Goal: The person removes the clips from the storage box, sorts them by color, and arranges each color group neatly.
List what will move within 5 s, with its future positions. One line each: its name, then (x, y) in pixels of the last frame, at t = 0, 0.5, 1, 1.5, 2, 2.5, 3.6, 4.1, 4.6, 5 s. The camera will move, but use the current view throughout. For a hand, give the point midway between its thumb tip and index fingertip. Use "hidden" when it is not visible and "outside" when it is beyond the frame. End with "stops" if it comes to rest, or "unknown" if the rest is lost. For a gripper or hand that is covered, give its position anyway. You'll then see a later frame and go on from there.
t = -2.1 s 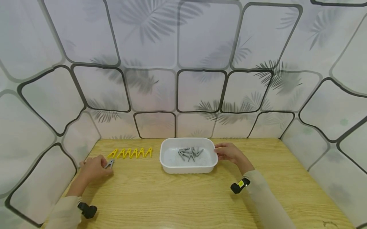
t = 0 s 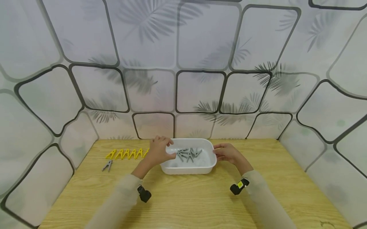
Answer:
gray clothespin clip: (181, 156) (181, 156) (181, 155) (181, 155) (181, 154) (178, 152) (175, 147) (158, 140) (130, 145) (120, 152)
left hand: (174, 150) (181, 156) (182, 160) (181, 160) (178, 159) (176, 154) (172, 145) (153, 140) (125, 146) (115, 152)

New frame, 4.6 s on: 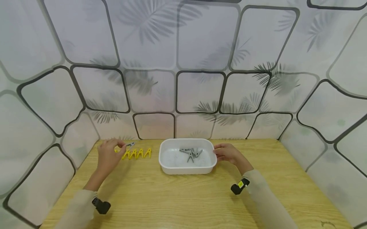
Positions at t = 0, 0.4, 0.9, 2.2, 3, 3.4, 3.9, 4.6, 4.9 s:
gray clothespin clip: (131, 145) (120, 152) (118, 159) (117, 164) stops
left hand: (126, 146) (116, 152) (114, 159) (112, 168) (112, 168) (114, 166) (123, 158) (165, 147) (181, 150)

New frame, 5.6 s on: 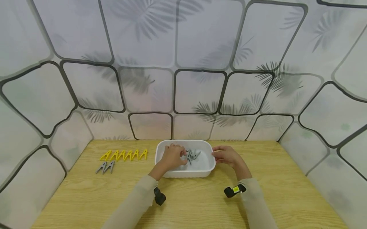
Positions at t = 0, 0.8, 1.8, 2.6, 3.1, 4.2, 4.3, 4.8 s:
gray clothespin clip: (189, 160) (186, 159) (185, 158) (179, 153) (164, 147) (122, 153) (121, 155) (121, 162)
left hand: (186, 159) (183, 162) (180, 158) (176, 153) (160, 148) (116, 157) (115, 159) (115, 166)

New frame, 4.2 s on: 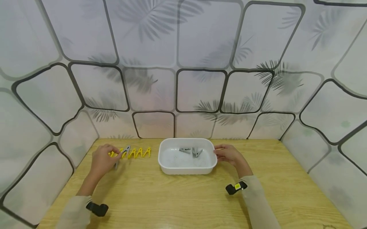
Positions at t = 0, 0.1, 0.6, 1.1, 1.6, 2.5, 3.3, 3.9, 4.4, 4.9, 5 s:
gray clothespin clip: (126, 150) (125, 152) (125, 159) (125, 162) stops
left hand: (121, 155) (120, 156) (120, 163) (120, 166) (119, 167) (118, 169) (124, 162) (147, 150) (176, 148) (192, 151) (193, 152)

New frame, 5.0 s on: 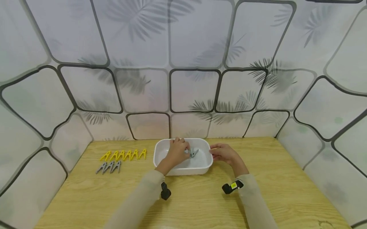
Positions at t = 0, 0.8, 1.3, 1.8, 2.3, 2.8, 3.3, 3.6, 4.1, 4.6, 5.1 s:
gray clothespin clip: (191, 152) (191, 153) (188, 151) (182, 151) (177, 148) (162, 142) (138, 140) (130, 147) (125, 156) (126, 162) (126, 165)
left hand: (188, 152) (189, 153) (184, 152) (181, 150) (173, 147) (158, 143) (133, 143) (124, 149) (119, 159) (120, 164) (121, 167)

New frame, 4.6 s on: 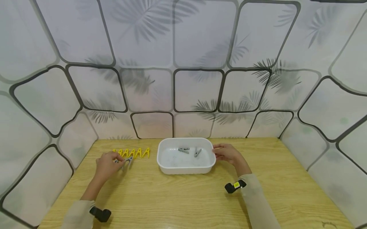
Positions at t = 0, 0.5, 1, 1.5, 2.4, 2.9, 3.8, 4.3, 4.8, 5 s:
left hand: (125, 162) (126, 165) (126, 167) (125, 169) (126, 168) (133, 159) (175, 149) (182, 149) (187, 150) (187, 149)

